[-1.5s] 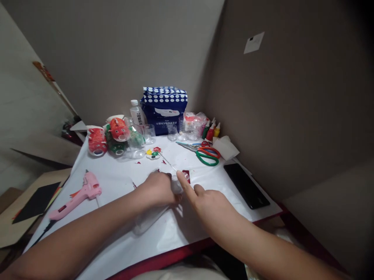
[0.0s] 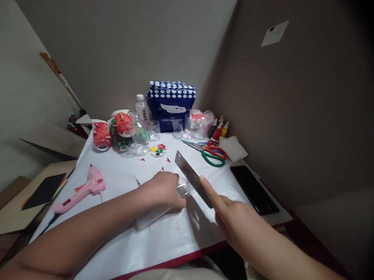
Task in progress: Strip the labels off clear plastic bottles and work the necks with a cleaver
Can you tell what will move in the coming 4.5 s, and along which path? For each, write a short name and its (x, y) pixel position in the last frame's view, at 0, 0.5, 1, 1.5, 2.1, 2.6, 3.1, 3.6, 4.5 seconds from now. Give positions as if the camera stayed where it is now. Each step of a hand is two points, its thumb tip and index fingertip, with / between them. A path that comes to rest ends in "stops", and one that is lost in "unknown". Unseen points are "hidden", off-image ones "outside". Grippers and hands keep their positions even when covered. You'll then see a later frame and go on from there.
steel cleaver: (193, 178) (185, 165) (187, 173) (195, 179) (183, 161) (187, 169) (197, 180) (177, 161) (189, 171)
right hand: (226, 214)/(203, 177) (213, 202)/(194, 166) (223, 211)/(196, 172) (227, 216)/(205, 178) (203, 188)/(192, 158) (217, 205)/(195, 169) (228, 216)/(207, 178) (206, 193)/(185, 162) (221, 208)/(198, 173)

